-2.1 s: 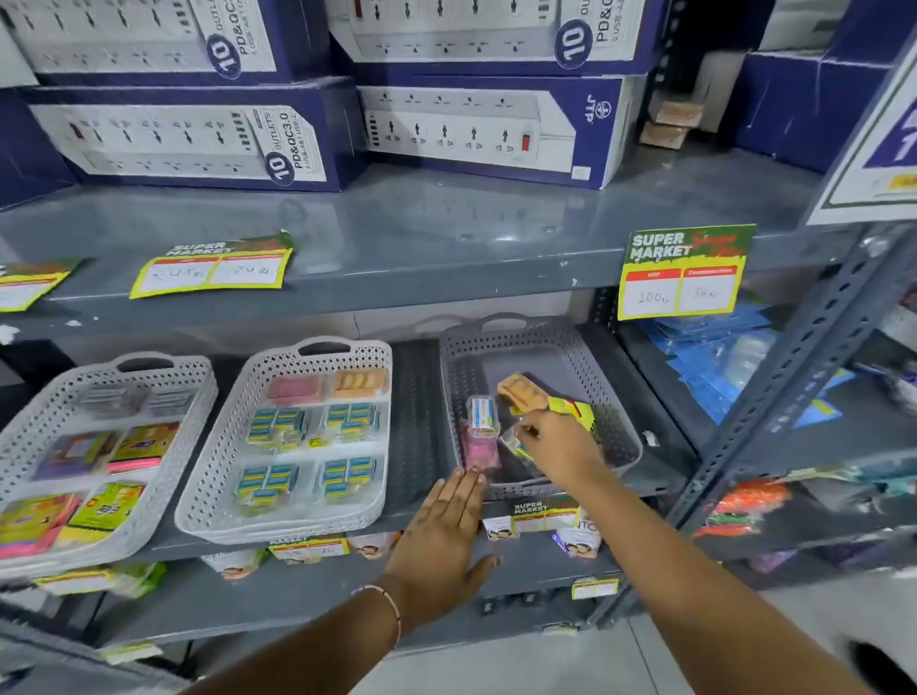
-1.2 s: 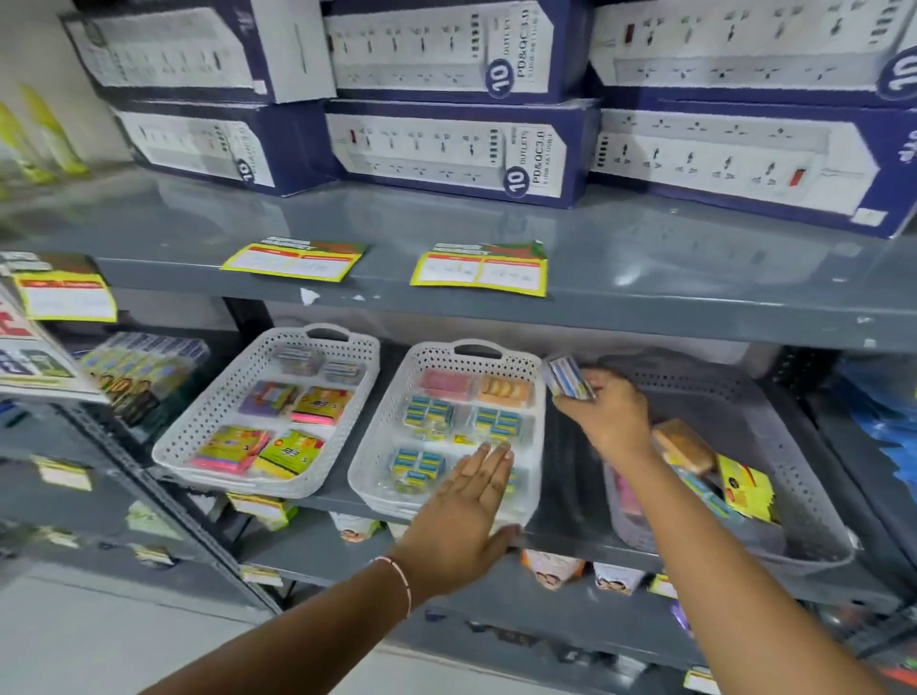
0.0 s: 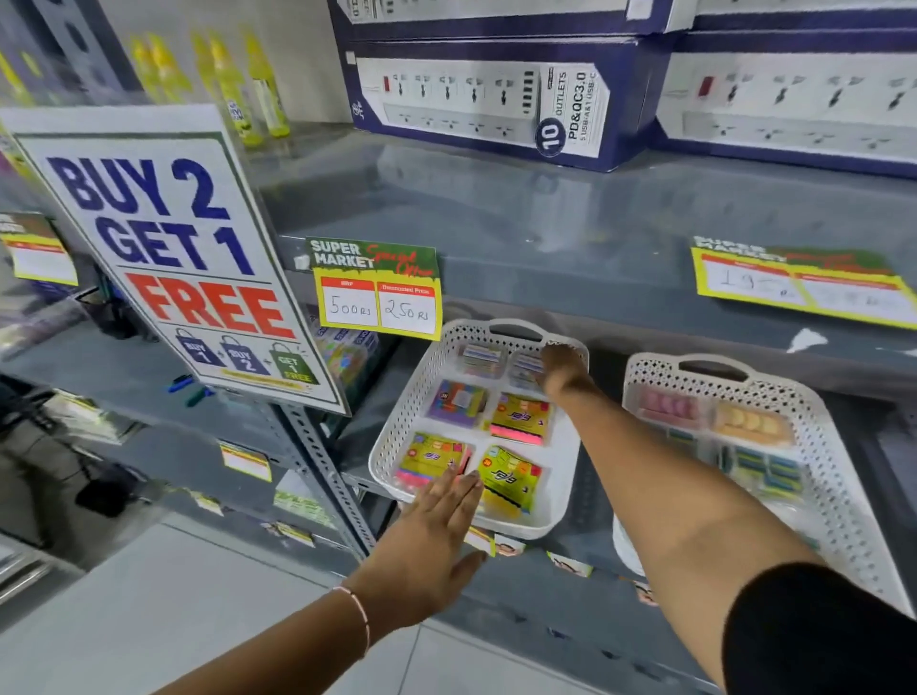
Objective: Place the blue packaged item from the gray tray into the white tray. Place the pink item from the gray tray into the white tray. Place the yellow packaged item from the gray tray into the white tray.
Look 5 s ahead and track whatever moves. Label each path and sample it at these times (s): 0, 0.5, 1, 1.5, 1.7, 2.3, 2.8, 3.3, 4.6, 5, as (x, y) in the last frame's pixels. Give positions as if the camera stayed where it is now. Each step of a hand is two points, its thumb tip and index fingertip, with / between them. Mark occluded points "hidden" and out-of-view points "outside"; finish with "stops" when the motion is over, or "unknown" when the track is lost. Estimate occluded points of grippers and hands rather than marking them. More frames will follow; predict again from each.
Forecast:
pink pack: outside outside outside outside outside (775, 419) (673, 397) stops
orange pack: outside outside outside outside outside outside outside outside outside (761, 415)
left hand: (488, 547)/(480, 474) (549, 544)/(539, 467) outside outside outside (748, 635)/(701, 528) (678, 637)/(682, 542) (704, 656)/(700, 553) (771, 681)/(747, 571) (720, 654)/(717, 565)
right hand: (546, 356)/(546, 359) (566, 371)/(573, 342) outside outside outside (790, 447)/(790, 437) (698, 411)/(689, 400) (739, 416)/(725, 381) outside (807, 434)/(794, 404)

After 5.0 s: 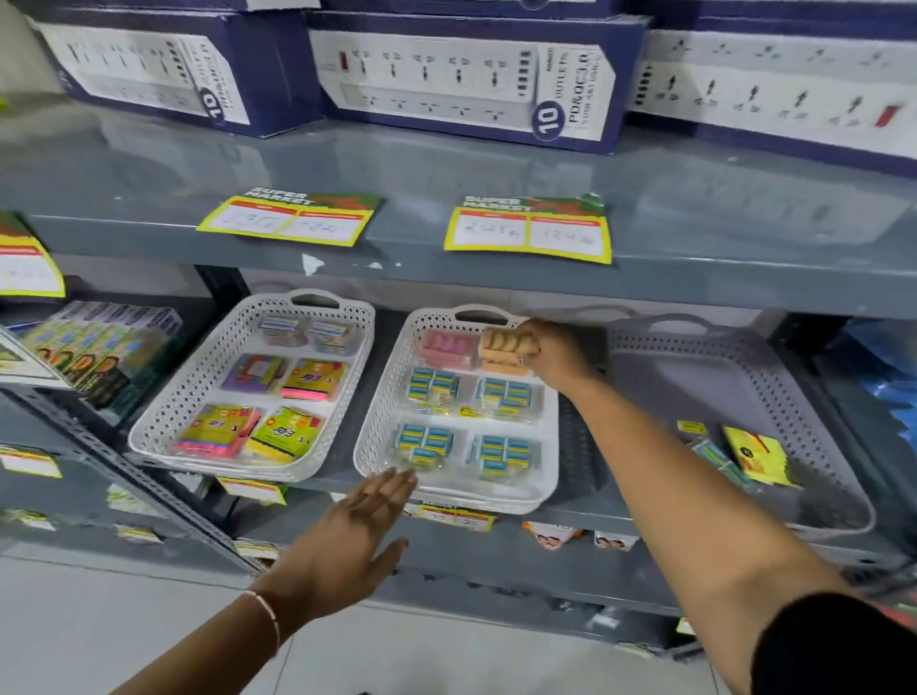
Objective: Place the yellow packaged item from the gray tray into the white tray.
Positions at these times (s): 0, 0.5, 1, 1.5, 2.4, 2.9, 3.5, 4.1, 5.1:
yellow sticky-note pack: (758, 456) (758, 456) (758, 456) (753, 447) (567, 352) (296, 384) (290, 437) (277, 438) (287, 438)
left hand: (407, 536)/(412, 468) (401, 544)/(412, 475) (456, 540)/(463, 473) (669, 567)/(683, 491) (463, 499)/(452, 430) (264, 488)/(242, 430) (235, 487)/(240, 458) (230, 402)/(227, 431) (263, 391)/(257, 425)
right hand: (526, 359)/(520, 336) (527, 346)/(525, 343) (600, 376)/(598, 353) (742, 477)/(787, 487) (567, 372)/(569, 362) (292, 386)/(293, 375) (235, 411)/(251, 401) (266, 465)/(289, 415) (269, 468)/(293, 429)

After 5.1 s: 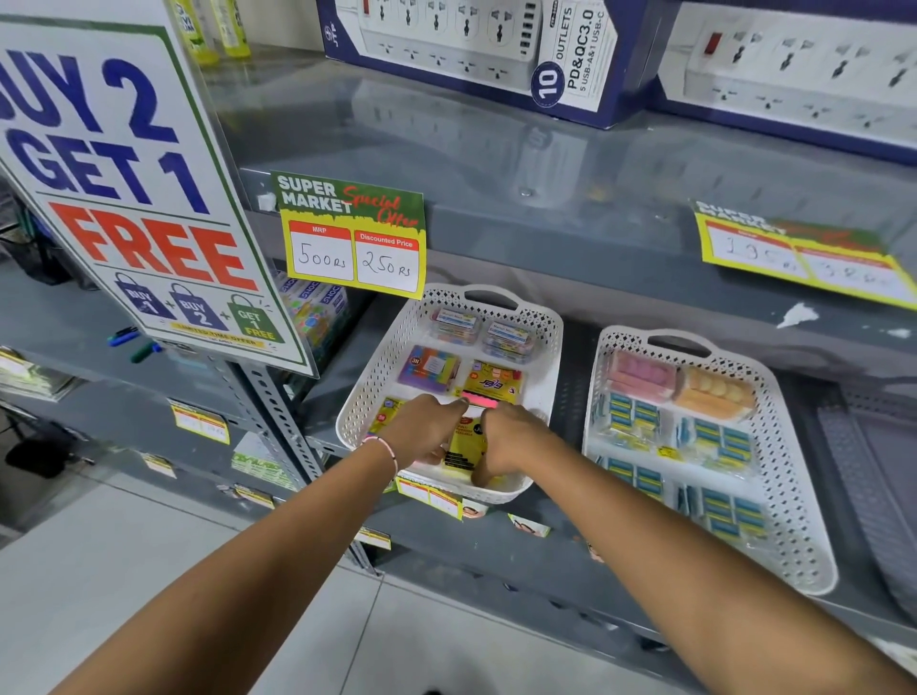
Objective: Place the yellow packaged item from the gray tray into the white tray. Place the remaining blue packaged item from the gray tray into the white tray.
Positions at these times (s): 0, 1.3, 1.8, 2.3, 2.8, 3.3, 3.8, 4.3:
blue and yellow striped pack: outside outside outside outside outside (641, 473) (628, 478) (646, 484)
left hand: (467, 398)/(452, 432) (469, 385)/(446, 425) (777, 514)/(771, 490) outside outside (662, 577)/(660, 516) (637, 584)/(649, 528) (875, 645)/(898, 582)
right hand: (473, 485)/(486, 443) (501, 398)/(490, 415) (865, 475)/(837, 463) outside outside (657, 518)/(646, 448) (637, 521)/(627, 454) outside

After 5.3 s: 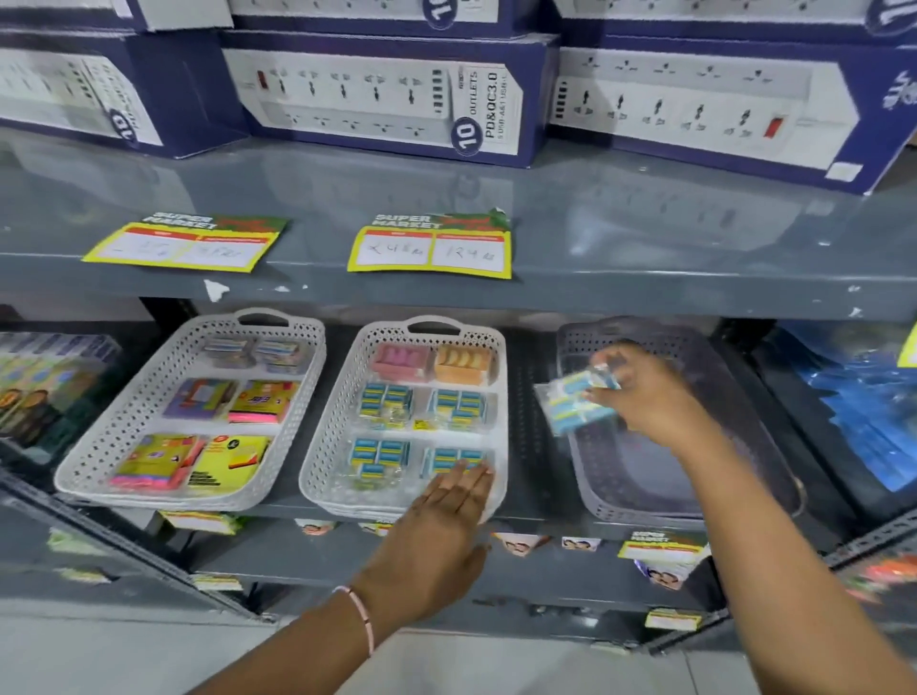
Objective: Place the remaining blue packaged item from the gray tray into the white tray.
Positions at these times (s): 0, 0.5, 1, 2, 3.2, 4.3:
blue and yellow striped pack: (377, 457) (377, 457) (377, 457) (369, 456) (354, 450) (379, 458)
blue and yellow striped pack: (577, 398) (444, 463) (421, 466) (424, 462) (441, 467) (435, 464)
left hand: (481, 536)/(483, 464) (387, 532)/(391, 469) (335, 392)/(358, 416) (351, 399)/(349, 422) (439, 439)/(429, 455) (367, 498)/(375, 457)
right hand: (574, 402)/(579, 374) (471, 450)/(461, 435) (397, 415)/(400, 424) (420, 482)/(421, 429) (473, 467)/(476, 452) (449, 503)/(443, 454)

